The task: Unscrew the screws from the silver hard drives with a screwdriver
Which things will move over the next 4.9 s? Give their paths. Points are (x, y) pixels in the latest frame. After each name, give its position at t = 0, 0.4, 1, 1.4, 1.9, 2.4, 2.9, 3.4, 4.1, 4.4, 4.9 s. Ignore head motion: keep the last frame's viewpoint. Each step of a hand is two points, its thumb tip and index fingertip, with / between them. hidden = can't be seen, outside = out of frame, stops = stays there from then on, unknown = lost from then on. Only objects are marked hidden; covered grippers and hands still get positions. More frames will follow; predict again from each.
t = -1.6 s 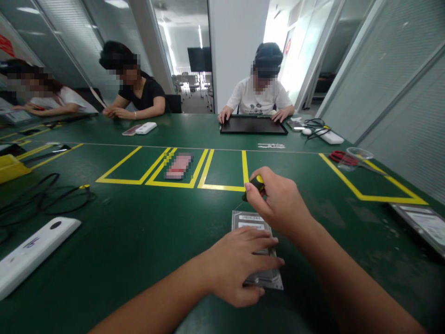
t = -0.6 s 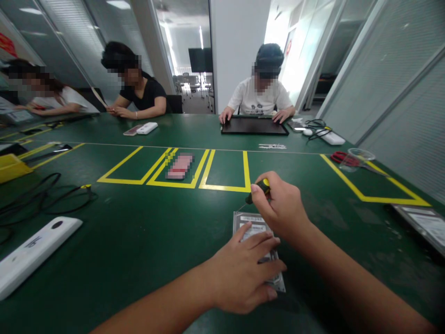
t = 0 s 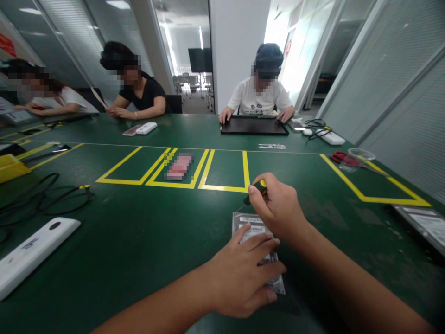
black and yellow screwdriver: (250, 197) (250, 196) (248, 195) (239, 193) (237, 191) stops
left hand: (279, 300)/(288, 268) (279, 301)/(288, 270) (279, 302)/(288, 269) (279, 302)/(287, 270) (280, 301)/(287, 268) (280, 309)/(288, 267) (278, 309)/(288, 267) stops
right hand: (250, 187)/(255, 190) (251, 186)/(255, 189) (249, 186)/(249, 183) (240, 187)/(242, 177) (235, 176)/(238, 170) (234, 180)/(242, 179) (234, 182)/(238, 177) (239, 179)/(239, 175) stops

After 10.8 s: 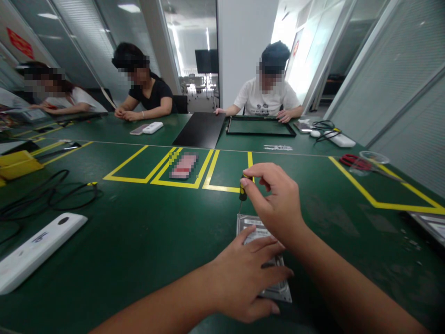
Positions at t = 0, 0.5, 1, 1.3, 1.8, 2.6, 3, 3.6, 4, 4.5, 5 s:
left hand: (280, 315)/(294, 274) (281, 315)/(294, 274) (281, 315)/(294, 274) (283, 322)/(295, 274) (237, 221)/(234, 217) stops

